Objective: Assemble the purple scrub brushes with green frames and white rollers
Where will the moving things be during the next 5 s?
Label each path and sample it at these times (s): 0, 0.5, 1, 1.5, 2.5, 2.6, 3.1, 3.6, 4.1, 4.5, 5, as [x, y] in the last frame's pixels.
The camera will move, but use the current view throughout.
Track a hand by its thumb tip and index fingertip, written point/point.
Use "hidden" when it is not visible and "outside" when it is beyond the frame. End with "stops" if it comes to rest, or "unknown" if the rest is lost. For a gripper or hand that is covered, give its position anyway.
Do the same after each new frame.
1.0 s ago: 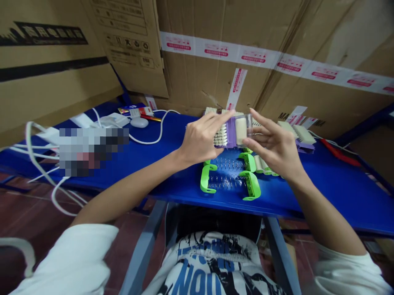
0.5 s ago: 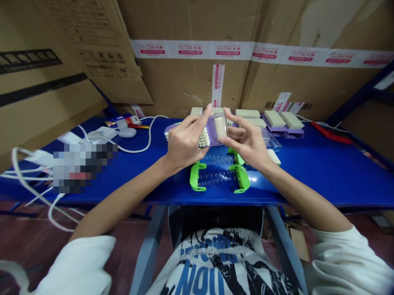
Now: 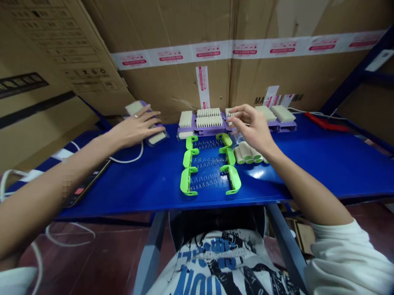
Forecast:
purple scrub brush: [144, 120] [169, 125] [162, 124] stops
purple scrub brush: [209, 125] [208, 125] [210, 104] [241, 111] [226, 132] [225, 134] [216, 136] [207, 135] [198, 134] [195, 138] [191, 137]
green frame with springs: [191, 143] [191, 143] [183, 146] [166, 131] [196, 134] [196, 137] hidden hidden hidden hidden hidden
white roller: hidden [261, 157] [261, 157] [261, 157] [261, 157] [261, 157] [261, 157] [265, 154] [268, 129] [211, 125] [200, 123]
clear plastic cover: [158, 138] [171, 137] hidden hidden [163, 138] [163, 138] [163, 138] hidden hidden hidden hidden
left hand: [152, 129]/[164, 130] [172, 129]/[166, 118] [183, 154]/[185, 147] [171, 136]/[168, 135] [213, 149]/[211, 114] [215, 152]/[214, 115] [221, 159]/[214, 113] unknown
right hand: [227, 119]/[229, 117] [214, 132]/[208, 116] [213, 118]/[217, 100] [237, 128]/[249, 103] [229, 148]/[221, 128] [227, 149]/[220, 128] [212, 152]/[204, 129] [262, 152]/[270, 155] [270, 135]/[264, 112] [213, 135]/[202, 114] [203, 129]/[192, 106]

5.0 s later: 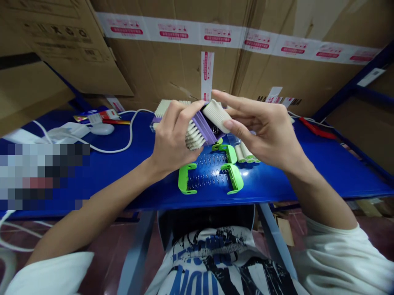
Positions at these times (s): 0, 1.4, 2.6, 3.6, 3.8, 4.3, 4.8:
purple scrub brush: [197, 131] [194, 132] [176, 111] [189, 117] [203, 101] [215, 116] [214, 117]
green frame with springs: hidden hidden [182, 150] hidden hidden [193, 125] [194, 128]
white roller: [217, 116] [210, 113] [184, 81] [208, 108] [218, 96] [227, 115] [225, 117]
clear plastic cover: hidden hidden [265, 138] [208, 108] [221, 96] [229, 115] [227, 117]
left hand: [211, 138]/[206, 104] [205, 167]/[202, 101] [197, 137]/[174, 59] [192, 128]/[191, 81] [202, 127]/[212, 86] [214, 129]/[224, 107] [213, 129]/[220, 110]
right hand: [220, 123]/[207, 95] [213, 129]/[197, 121] [261, 109]/[262, 123] [203, 118]/[205, 97] [234, 84]/[228, 85] [243, 108]/[241, 109] [247, 119]/[240, 122]

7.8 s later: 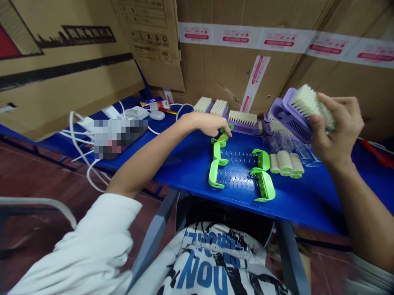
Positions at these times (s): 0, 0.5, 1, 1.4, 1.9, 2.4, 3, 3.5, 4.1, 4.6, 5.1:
purple scrub brush: [302, 115] [300, 116] [287, 123] [291, 124] [290, 130] [292, 131] [266, 114] [263, 122] [268, 127] [259, 123] [256, 119]
green frame with springs: [224, 133] [229, 123] [225, 67] [252, 106] [244, 116] [245, 121] hidden hidden hidden hidden hidden
white roller: [296, 165] [296, 165] [296, 165] [296, 165] [296, 165] [296, 165] [296, 165] [296, 164] [295, 124] [280, 117] [278, 112]
left hand: [214, 132]/[231, 138] [225, 121]/[233, 116] [252, 106]/[256, 52] [261, 123]/[270, 82] [258, 131]/[257, 98] [257, 146]/[259, 107] [248, 140]/[263, 83] [250, 142]/[272, 109] [249, 143]/[267, 107] [251, 141]/[261, 102] [251, 141]/[257, 97]
right hand: [306, 122]/[314, 94] [306, 119]/[305, 99] [289, 123]/[282, 107] [291, 124]/[283, 107] [287, 127]/[274, 111] [284, 130]/[274, 113] [304, 144]/[308, 143] [293, 166]/[291, 160] [284, 132]/[285, 102] [273, 119]/[271, 96] [276, 114]/[266, 94]

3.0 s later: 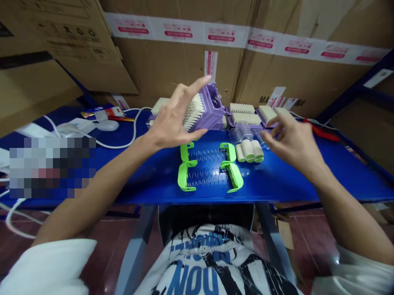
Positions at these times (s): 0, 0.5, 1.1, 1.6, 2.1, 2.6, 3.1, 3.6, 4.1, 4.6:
purple scrub brush: [202, 111] [205, 120] [210, 125] [202, 121] [196, 116] [194, 115] [193, 118] [190, 114] [188, 114] [186, 109]
white roller: [257, 150] [256, 150] [233, 115] [223, 110] [219, 106] [213, 101] [207, 108] [211, 95] [205, 90] [207, 97]
left hand: [209, 137]/[206, 79] [211, 138]/[219, 103] [210, 139]/[215, 102] [212, 137]/[209, 98] [210, 137]/[205, 93] [201, 129]/[197, 89] [199, 141]/[202, 99] [201, 140]/[202, 88] [197, 143]/[199, 89] [201, 130]/[197, 87]
right hand: [258, 131]/[261, 129] [255, 151]/[254, 146] [230, 124]/[227, 96] [220, 114]/[216, 90] [221, 108]/[210, 89] [208, 104]/[206, 75] [212, 122]/[205, 115] [207, 96]/[206, 97] [224, 103]/[201, 100] [268, 140]/[276, 135]

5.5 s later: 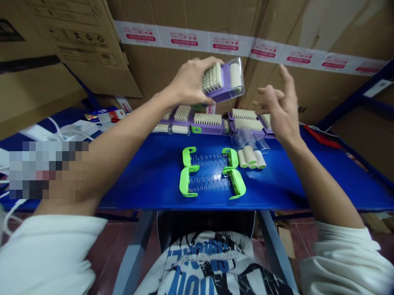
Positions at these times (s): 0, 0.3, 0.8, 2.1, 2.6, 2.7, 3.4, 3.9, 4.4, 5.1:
purple scrub brush: [217, 81] [221, 99] [216, 109] [207, 110] stops
purple scrub brush: [244, 115] [244, 115] [244, 115] [245, 110] [259, 110] [265, 109] [238, 127] [237, 129] [220, 141] [182, 90]
green frame with springs: [188, 156] [188, 156] [188, 156] [188, 156] [185, 153] [182, 145] [178, 130] [181, 131] [194, 139] [181, 130]
white roller: [235, 75] [230, 97] [225, 110] hidden hidden hidden hidden hidden hidden hidden
clear plastic cover: [238, 77] [232, 98] [226, 110] hidden hidden hidden hidden hidden hidden hidden
left hand: [213, 105]/[226, 68] [217, 111]/[223, 94] [211, 112]/[219, 104] [176, 135]/[167, 102] [185, 164]/[188, 151] [185, 155]/[184, 141] [181, 142]/[185, 126] [186, 143]/[188, 126] [212, 157]/[206, 114] [185, 127]/[177, 100]
right hand: [258, 90]/[265, 69] [261, 114]/[259, 105] [256, 113]/[251, 112] [240, 106]/[246, 104] unknown

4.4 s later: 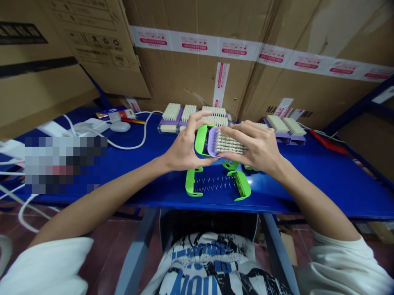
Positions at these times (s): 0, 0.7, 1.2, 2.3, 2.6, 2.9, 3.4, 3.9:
purple scrub brush: [228, 143] [192, 93] [196, 127] [197, 136] [195, 134] [191, 131] [191, 140] [191, 142]
green frame with springs: [202, 140] [189, 131] hidden hidden hidden hidden hidden hidden
white roller: [256, 159] [256, 159] [253, 156] [200, 119] [200, 118] [193, 115] [194, 117] [194, 121]
left hand: [218, 159]/[215, 117] [194, 128]/[186, 102] [207, 147]/[193, 102] [215, 145]/[199, 113] [211, 141]/[195, 113] [211, 136]/[191, 113] [205, 128]/[204, 116] [201, 132]/[199, 118]
right hand: [215, 156]/[214, 130] [266, 116]/[268, 123] [247, 156]/[252, 143] [202, 118]/[200, 122] [198, 117]/[192, 110] [189, 117]/[184, 110] [196, 136]/[196, 120] [195, 137]/[194, 124]

